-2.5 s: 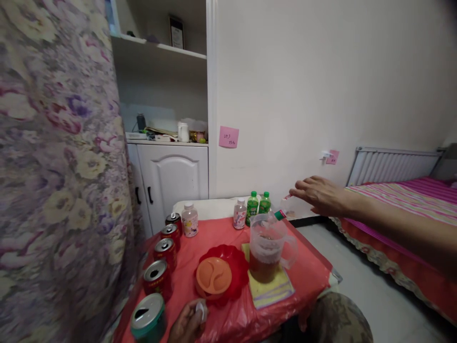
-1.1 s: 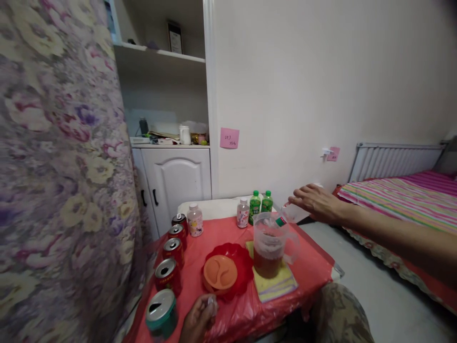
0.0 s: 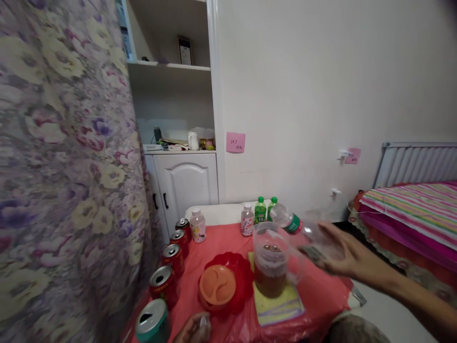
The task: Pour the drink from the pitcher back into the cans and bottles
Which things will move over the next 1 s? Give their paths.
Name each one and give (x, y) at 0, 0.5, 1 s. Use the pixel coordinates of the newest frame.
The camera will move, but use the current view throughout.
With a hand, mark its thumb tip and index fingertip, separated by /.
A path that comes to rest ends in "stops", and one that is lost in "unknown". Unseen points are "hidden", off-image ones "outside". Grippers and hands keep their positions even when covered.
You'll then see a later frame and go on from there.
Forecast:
clear bottle with green band and red-white label: (308, 236) (255, 341) outside
translucent white bottle cap: (213, 316) (218, 315) (231, 327)
right hand: (318, 259)/(308, 227) outside/(249, 328) outside

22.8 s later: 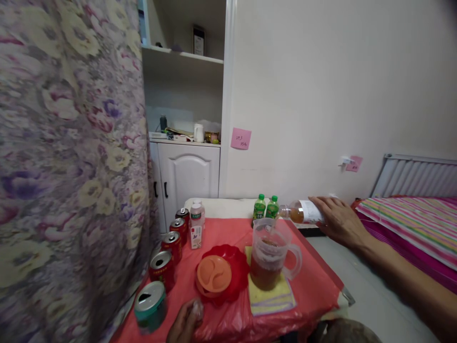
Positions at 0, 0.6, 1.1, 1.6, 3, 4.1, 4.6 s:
right hand: (317, 217)/(310, 200) (322, 215)/(313, 198) (322, 215)/(313, 198) (323, 215)/(314, 198) (324, 214)/(314, 198) (327, 210)/(313, 194) (327, 206)/(312, 191)

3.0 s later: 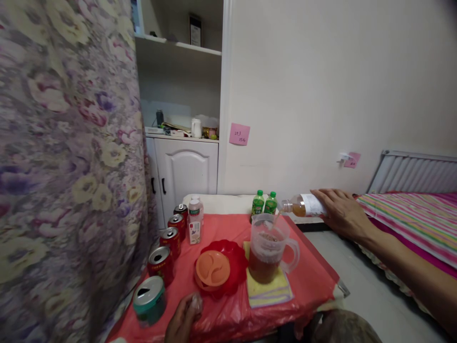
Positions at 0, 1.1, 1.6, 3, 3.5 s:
small clear bottle with pink-white label: (305, 205) (304, 202) (304, 200) (287, 205) (279, 208)
right hand: (322, 210)/(312, 193) (325, 205)/(311, 190) (325, 202)/(310, 187) (306, 193)/(285, 190) (287, 196)/(274, 196)

